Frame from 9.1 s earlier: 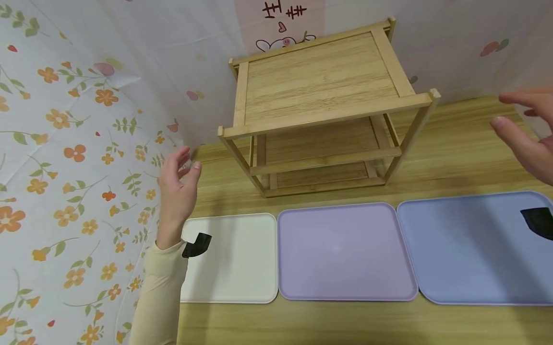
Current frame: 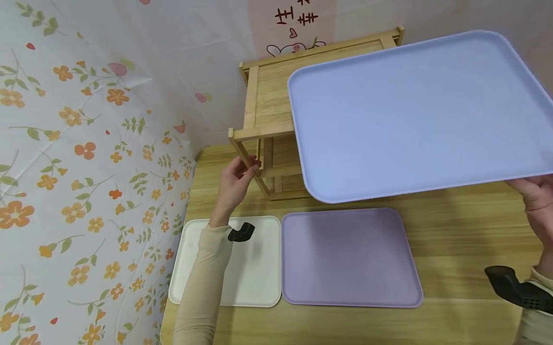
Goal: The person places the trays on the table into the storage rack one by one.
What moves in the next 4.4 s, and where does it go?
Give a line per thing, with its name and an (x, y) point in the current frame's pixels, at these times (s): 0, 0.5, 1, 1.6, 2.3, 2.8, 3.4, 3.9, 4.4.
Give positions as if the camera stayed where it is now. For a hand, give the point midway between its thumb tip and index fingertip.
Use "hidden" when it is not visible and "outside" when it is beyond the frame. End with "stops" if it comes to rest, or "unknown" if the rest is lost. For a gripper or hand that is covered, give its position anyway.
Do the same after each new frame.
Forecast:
blue tray: hidden (368, 122) (346, 123) (338, 116) (338, 116) (338, 116) (335, 113) (334, 105) (332, 97)

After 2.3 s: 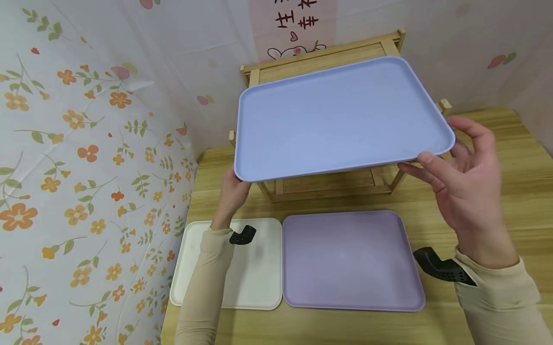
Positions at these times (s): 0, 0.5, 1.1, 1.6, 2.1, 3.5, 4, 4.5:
blue tray: (339, 119) (338, 119) (336, 116) (335, 108) (332, 100) (329, 84) stops
right hand: (438, 140) (426, 151) (417, 154) (409, 141) (402, 130) (391, 111) stops

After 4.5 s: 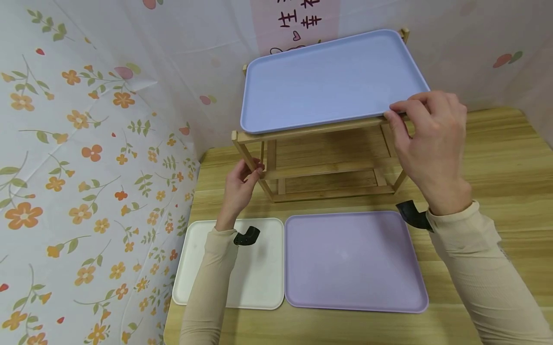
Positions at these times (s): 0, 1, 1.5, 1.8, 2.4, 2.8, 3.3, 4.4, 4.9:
right hand: (395, 108) (418, 111) (461, 155) (428, 198) (413, 262) (415, 255) (416, 251) stops

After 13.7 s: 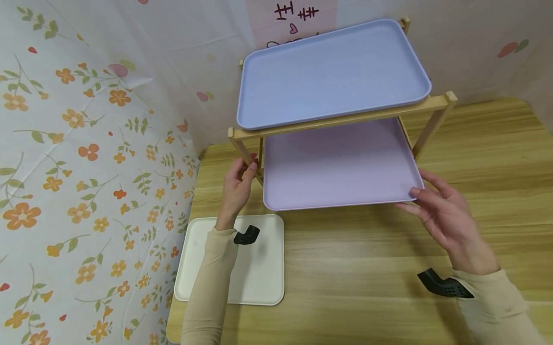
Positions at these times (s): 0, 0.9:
right hand: (416, 182) (401, 195)

